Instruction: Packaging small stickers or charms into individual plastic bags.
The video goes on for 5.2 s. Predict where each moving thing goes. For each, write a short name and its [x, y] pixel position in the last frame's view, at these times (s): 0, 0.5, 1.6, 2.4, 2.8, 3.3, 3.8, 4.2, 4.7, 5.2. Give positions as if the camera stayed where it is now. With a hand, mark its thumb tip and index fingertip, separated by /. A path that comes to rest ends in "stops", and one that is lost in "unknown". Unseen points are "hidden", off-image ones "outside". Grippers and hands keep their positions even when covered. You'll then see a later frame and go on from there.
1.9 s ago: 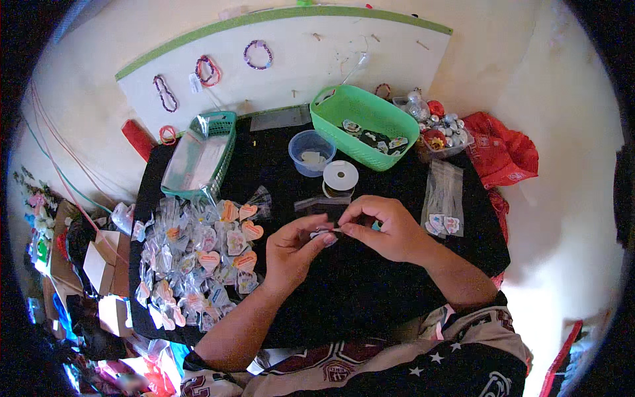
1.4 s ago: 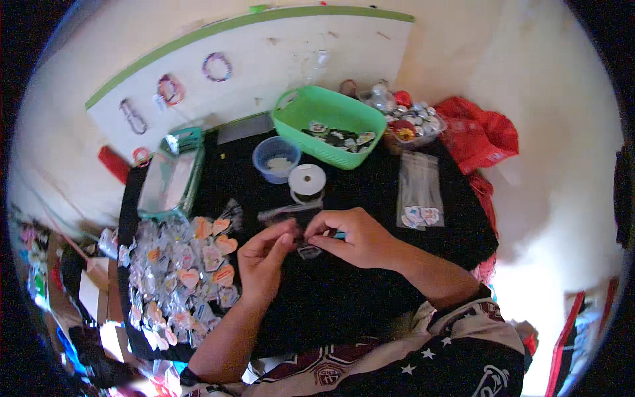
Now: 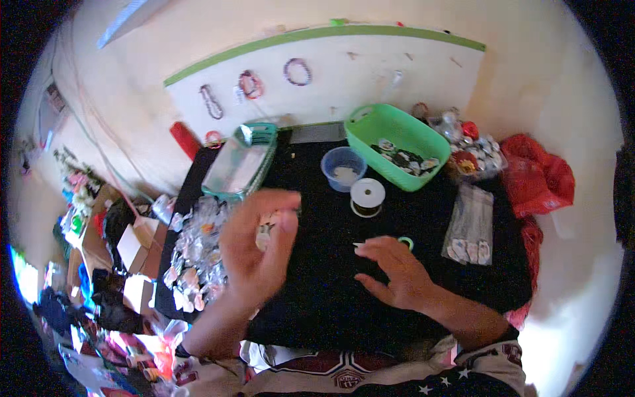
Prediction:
clear plastic bag: hidden [241, 154] [366, 229] [360, 258] [364, 272] [365, 280] [365, 293] [361, 257] stops
left hand: [291, 209]/[291, 198] [246, 175]/[235, 167] [347, 238]/[346, 235] [359, 254]/[359, 254] [363, 259]/[372, 252] [366, 269]/[375, 257] [370, 286]/[376, 277] [362, 264]/[366, 263] [361, 259]/[366, 256] [362, 259]/[366, 257]
right hand: [366, 277]/[366, 248] [369, 273]/[367, 251] [372, 258]/[372, 246] [378, 255]/[391, 223] [399, 258]/[406, 206] [383, 264]/[390, 218] [377, 265]/[381, 224] [408, 223]/[415, 198] [425, 170]/[415, 153] [410, 146]/[406, 135]

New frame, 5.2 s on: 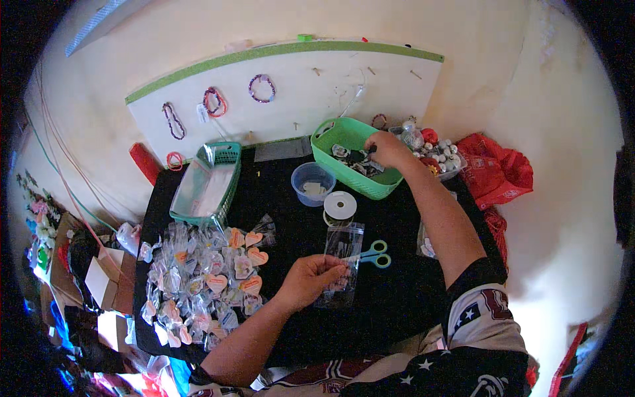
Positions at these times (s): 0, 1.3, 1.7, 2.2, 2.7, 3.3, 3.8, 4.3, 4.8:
clear plastic bag: [339, 265] [337, 272] [339, 275] [342, 281] [347, 280] [340, 257] [343, 257] [339, 260] [472, 203]
colorful cartoon keychain charm: [371, 149] [371, 224] [365, 240] [351, 265] [349, 275] [335, 261] [344, 265] [412, 248] [466, 230]
left hand: [343, 270]/[345, 268] [337, 270]/[338, 271] [341, 277]/[341, 277] [347, 282]/[346, 283] [350, 284]/[350, 280] [339, 272]/[342, 260] [330, 268]/[337, 255] [324, 267]/[326, 243] [326, 263]/[323, 235]
right hand: [372, 157]/[368, 147] [381, 234]/[383, 227] [373, 242]/[375, 227] [361, 258]/[364, 244] [362, 253]/[358, 242] [360, 257]/[361, 235] [363, 266]/[364, 255] [356, 266]/[357, 256] [476, 201]/[484, 181]

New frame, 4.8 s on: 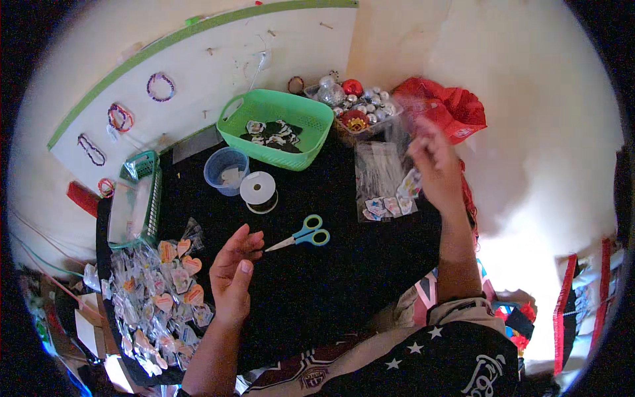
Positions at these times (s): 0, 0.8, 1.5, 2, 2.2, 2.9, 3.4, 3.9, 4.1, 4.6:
clear plastic bag: [407, 154] [387, 184] stops
colorful cartoon keychain charm: [410, 185] [406, 209] stops
clear plastic bag: hidden hidden [123, 194] [145, 210] [219, 229] [270, 272] [276, 279] stops
left hand: [249, 260]/[243, 227] [120, 196]/[123, 196] [131, 208]/[121, 207] [131, 207]/[139, 203] [205, 238]/[212, 235] [270, 266]/[271, 265] [284, 279]/[281, 274] [287, 279]/[286, 274] stops
right hand: [416, 149]/[422, 125] [420, 194]/[428, 180] [412, 195]/[415, 184] [406, 202]/[412, 195] [359, 224]/[364, 206] [283, 267]/[271, 233] [285, 271]/[279, 251] [287, 271]/[289, 258] stops

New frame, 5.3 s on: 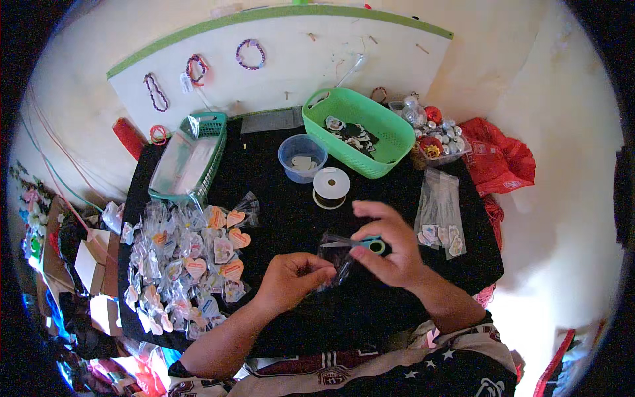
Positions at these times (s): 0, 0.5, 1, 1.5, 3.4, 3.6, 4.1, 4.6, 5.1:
clear plastic bag: [330, 266] [326, 266] [324, 268] [321, 264] [319, 268] [321, 269] [323, 271] [323, 253] [332, 246]
white cartoon keychain charm: hidden hidden hidden [370, 107] [326, 256] [324, 255] [329, 259] [323, 255] [322, 263]
left hand: [329, 272]/[330, 268] [328, 263]/[328, 264] [329, 266]/[329, 264] [325, 262]/[326, 261] [326, 268]/[327, 266] [327, 269]/[327, 267] [329, 273]/[329, 269] [325, 269]/[327, 257] [326, 274]/[320, 233]
right hand: [355, 253]/[359, 237] [365, 130]/[357, 123] [364, 133]/[353, 127] [372, 115]/[370, 100] [344, 237]/[345, 228] [337, 252]/[336, 242] [340, 243]/[337, 239] [346, 248]/[341, 234] [357, 256]/[347, 240]

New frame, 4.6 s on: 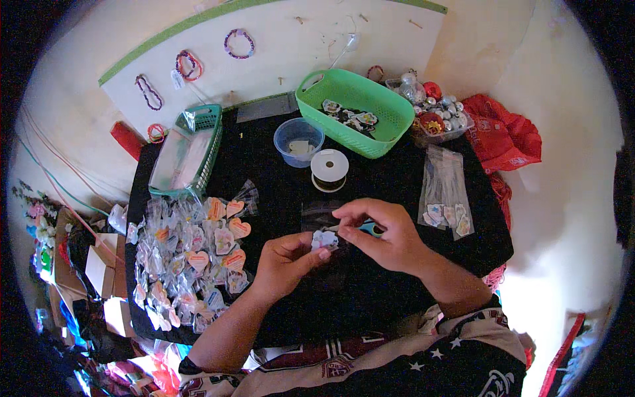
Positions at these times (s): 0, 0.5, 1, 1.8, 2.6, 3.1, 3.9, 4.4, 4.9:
clear plastic bag: [324, 238] [330, 230] [309, 217] [292, 207] [576, 158] [578, 173] [467, 196] stops
white cartoon keychain charm: [324, 240] [324, 248] [324, 256] [323, 246] [562, 194] [566, 207] [468, 222] stops
left hand: [327, 255]/[329, 242] [328, 259]/[320, 218] [316, 244]/[318, 233] [301, 236]/[303, 232] [297, 232]/[301, 230] [302, 239]/[305, 236] [312, 243]/[314, 239] [292, 216]/[284, 202] [191, 162]/[179, 160]
right hand: [347, 232]/[341, 218] [357, 239]/[345, 223] [335, 247]/[335, 226] [332, 236]/[332, 230] [572, 183]/[579, 163] [576, 199]/[584, 182] [509, 196]/[519, 188] [353, 264]/[351, 243] [358, 241]/[359, 230]

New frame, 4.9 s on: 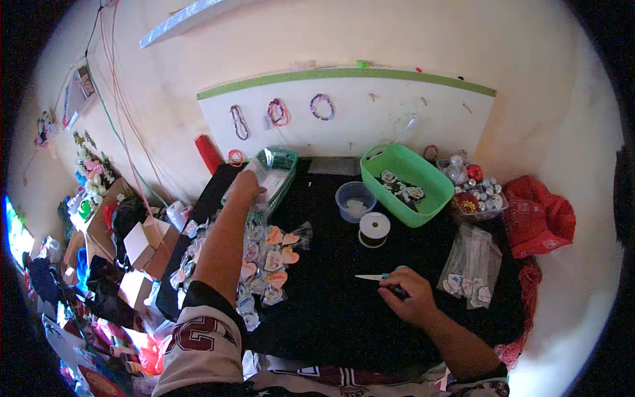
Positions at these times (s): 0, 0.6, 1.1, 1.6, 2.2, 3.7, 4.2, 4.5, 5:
clear plastic bag: hidden [265, 169] [343, 248] [366, 294] [364, 303] [353, 287] [355, 290] [355, 291] [357, 296]
colorful cartoon keychain charm: hidden hidden hidden hidden hidden hidden hidden [426, 184] [403, 237]
left hand: [263, 190]/[252, 185] [257, 164]/[252, 163] [332, 240]/[332, 240] [366, 291]/[368, 289] [367, 301]/[366, 300] [351, 275]/[357, 277] [358, 284]/[363, 286] stops
right hand: [383, 291]/[386, 282] [383, 289]/[386, 282] [385, 295]/[387, 286] [379, 290]/[385, 272] [376, 298]/[377, 281] [413, 256]/[420, 240] [426, 198]/[415, 185] [431, 191]/[427, 182] [412, 245]/[408, 241]

